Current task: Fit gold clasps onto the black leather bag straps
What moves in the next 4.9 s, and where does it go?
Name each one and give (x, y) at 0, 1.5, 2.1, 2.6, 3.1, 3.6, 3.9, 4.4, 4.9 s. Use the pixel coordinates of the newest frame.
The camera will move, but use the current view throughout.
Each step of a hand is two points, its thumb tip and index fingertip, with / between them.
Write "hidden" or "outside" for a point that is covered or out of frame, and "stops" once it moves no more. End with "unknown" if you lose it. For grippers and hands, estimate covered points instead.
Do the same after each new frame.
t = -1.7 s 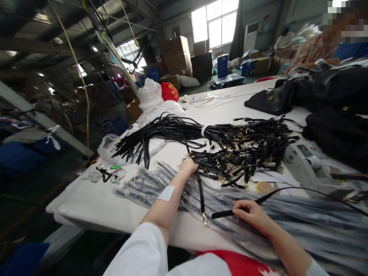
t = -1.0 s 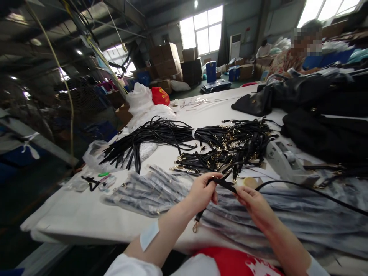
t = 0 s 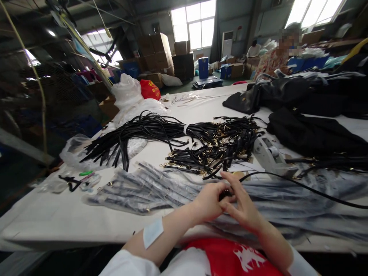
long black leather strap: (299, 184) (320, 187) (320, 186) (317, 186) (320, 186) (330, 187) (332, 187) (333, 188) (323, 188)
short black strap with gold clasp: (223, 195) (222, 188) (223, 187) (206, 205) (204, 206) (207, 209) (208, 209) (208, 209) (212, 215)
left hand: (231, 200)/(233, 199) (228, 187)/(234, 185) (229, 189)/(235, 186) (227, 191)/(233, 194) (232, 191)/(238, 192) (238, 189)/(243, 191) (237, 191)/(242, 193) (236, 194)/(241, 194) (236, 189)/(239, 189)
right hand: (223, 196)/(220, 177) (243, 181)/(235, 182) (243, 180)/(235, 182) (234, 194)/(227, 193) (241, 190)/(236, 188) (251, 185)/(245, 182) (250, 183)/(245, 181) (250, 185)/(244, 183) (246, 190)/(241, 187)

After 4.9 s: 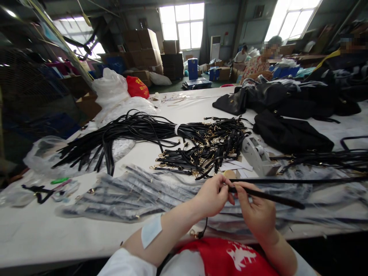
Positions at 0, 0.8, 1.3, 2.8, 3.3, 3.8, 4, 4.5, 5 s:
long black leather strap: (305, 182) (308, 182) (307, 181) (258, 186) (257, 186) (255, 186) (255, 186) (252, 186) (252, 185)
short black strap with gold clasp: (207, 215) (228, 188) (229, 188) hidden hidden (215, 236) (214, 234) (212, 240) (212, 238)
left hand: (229, 188)/(232, 187) (237, 195)/(235, 189) (237, 196)/(233, 188) unknown
right hand: (239, 188)/(234, 185) (257, 180)/(246, 189) (243, 182)/(237, 190) (219, 229)/(221, 234) unknown

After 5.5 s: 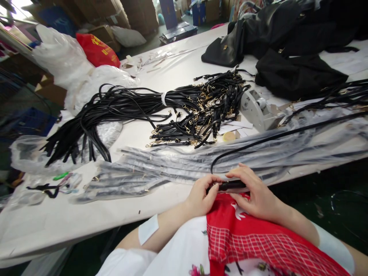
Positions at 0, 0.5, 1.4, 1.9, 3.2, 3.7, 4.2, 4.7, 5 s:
long black leather strap: (256, 142) (271, 140) (304, 133) (336, 120) (277, 124) (277, 124) (280, 121) (291, 114) (293, 115)
short black strap with gold clasp: (229, 186) (228, 184) (229, 190) (229, 180) (221, 175) (224, 181) (225, 177) (228, 173) (222, 176)
left hand: (220, 186)/(223, 184) (219, 178)/(219, 191) (238, 191)/(216, 197) (198, 169)/(190, 177) (218, 179)/(218, 173) (225, 187)/(222, 180) (233, 186)/(231, 177) (229, 179)/(226, 171) (229, 181)/(229, 175)
right hand: (233, 193)/(226, 180) (230, 185)/(224, 183) (231, 190)/(229, 194) (244, 181)/(242, 180) (229, 174)/(227, 185) (229, 178)/(235, 193) (229, 175)/(237, 189) (234, 175)/(241, 186) (229, 178)/(232, 186)

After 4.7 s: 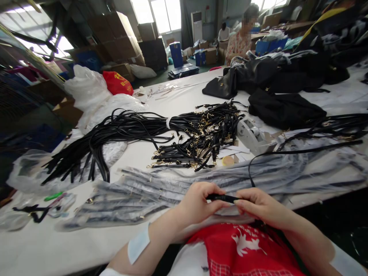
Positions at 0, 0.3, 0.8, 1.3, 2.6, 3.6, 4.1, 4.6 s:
long black leather strap: (267, 153) (267, 154) (276, 164) (252, 179) (240, 179) stops
short black strap with gold clasp: (227, 199) (221, 202) (167, 177) (118, 197) stops
short black strap with gold clasp: hidden hidden hidden hidden (205, 169) (206, 177) (202, 184) (201, 179)
left hand: (228, 205)/(225, 197) (229, 209)/(228, 202) (156, 172)/(154, 179) (146, 159)/(140, 152) (204, 176)/(203, 178) (205, 187)/(206, 170) (208, 188)/(200, 187) (197, 183)/(200, 181)
right hand: (233, 202)/(241, 215) (228, 204)/(232, 214) (251, 188)/(245, 189) (242, 179)/(238, 176) (213, 164)/(211, 165) (203, 178)/(204, 182) (221, 143)/(222, 144) (212, 139)/(212, 142)

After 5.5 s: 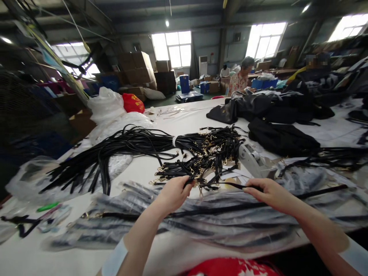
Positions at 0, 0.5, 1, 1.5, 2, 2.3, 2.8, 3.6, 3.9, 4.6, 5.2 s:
short black strap with gold clasp: (187, 182) (188, 185) (193, 189) (195, 185) (197, 213) (220, 194) (201, 200) (220, 211) (191, 214) (185, 199) (190, 201)
black strap with gold buckle: (237, 186) (217, 152) hidden hidden hidden hidden hidden hidden hidden hidden hidden
long black leather strap: hidden hidden (157, 140) (178, 142) (200, 151) (205, 167) (245, 191) (265, 215) (300, 195) (255, 212) (248, 221)
left hand: (192, 183)/(191, 191) (191, 186)/(190, 192) (193, 190)/(192, 194) (198, 186)/(197, 190) (215, 193)/(211, 205) (219, 197)/(227, 188) (204, 196)/(205, 200) (223, 216)/(223, 221) (215, 205)/(210, 213) (184, 165)/(192, 184) (187, 167)/(197, 188)
right hand: (243, 189)/(246, 196) (215, 154)/(214, 152) (193, 149)/(194, 147) (212, 152)/(214, 153) (227, 161)/(226, 163) (228, 200)/(228, 203) (283, 196)/(289, 204) (247, 180)/(241, 175) (234, 185)/(234, 195) (234, 180)/(233, 186) (226, 180)/(226, 189)

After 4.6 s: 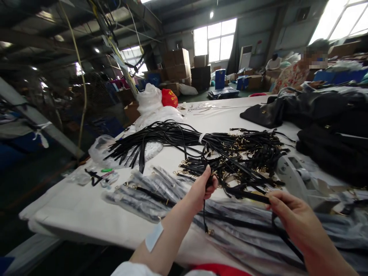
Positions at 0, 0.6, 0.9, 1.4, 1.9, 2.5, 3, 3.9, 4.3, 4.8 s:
short black strap with gold clasp: (205, 199) (210, 202) (212, 204) (224, 201) (231, 205) (237, 204) (239, 205) (233, 206) stops
long black leather strap: (290, 245) (279, 252) (277, 255) (275, 255) (273, 255) (294, 249) (306, 256) (317, 265) (316, 263) (312, 260)
left hand: (209, 165)/(214, 186) (212, 167)/(219, 192) (218, 172)/(221, 195) (248, 201)/(240, 212) (250, 210)/(243, 221) (243, 202)/(245, 218) (245, 207)/(247, 221) (243, 206)/(242, 218) (241, 207)/(241, 218) (239, 209)/(240, 219)
right hand: (267, 197)/(264, 203) (256, 194)/(253, 203) (247, 194)/(249, 207) (244, 197)/(242, 207) (246, 203)/(239, 195) (288, 194)/(279, 192) (260, 197)/(254, 198) (247, 202)/(243, 202) (242, 201)/(239, 204) (239, 201)/(237, 204)

